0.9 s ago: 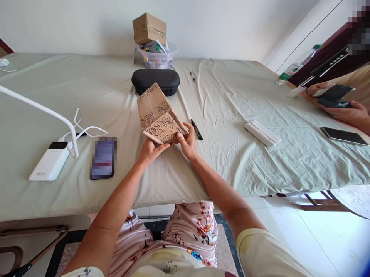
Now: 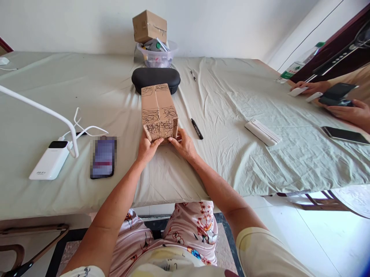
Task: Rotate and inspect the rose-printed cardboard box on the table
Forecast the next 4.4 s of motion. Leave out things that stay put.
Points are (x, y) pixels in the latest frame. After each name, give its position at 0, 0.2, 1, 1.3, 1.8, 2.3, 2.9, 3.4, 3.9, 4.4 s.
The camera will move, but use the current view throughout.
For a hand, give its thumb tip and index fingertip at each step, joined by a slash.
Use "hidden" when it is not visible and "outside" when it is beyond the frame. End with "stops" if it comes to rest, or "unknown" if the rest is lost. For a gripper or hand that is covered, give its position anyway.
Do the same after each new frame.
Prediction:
rose-printed cardboard box: (159, 114) (160, 115) (169, 116) (167, 114) (163, 114) (161, 119) (165, 118) stops
left hand: (162, 138)/(152, 125) (161, 138)/(150, 123) (162, 141)/(151, 121) (160, 138)/(141, 119) (157, 133)/(140, 120) (156, 133)/(141, 118) (161, 138)/(144, 117) (161, 138)/(147, 118) stops
right hand: (168, 138)/(171, 132) (168, 138)/(170, 134) (174, 136)/(182, 119) (177, 133)/(185, 120) (174, 133)/(182, 125) (170, 137)/(179, 119) (172, 137)/(188, 115) (173, 136)/(180, 120) stops

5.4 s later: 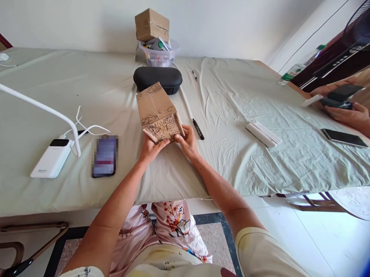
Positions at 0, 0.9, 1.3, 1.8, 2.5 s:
rose-printed cardboard box: (159, 114) (169, 117) (168, 115) stops
left hand: (169, 140)/(159, 126) (164, 140)/(149, 119) (162, 139)/(148, 119) stops
right hand: (176, 135)/(178, 127) (175, 136)/(188, 116) (178, 133)/(185, 119) stops

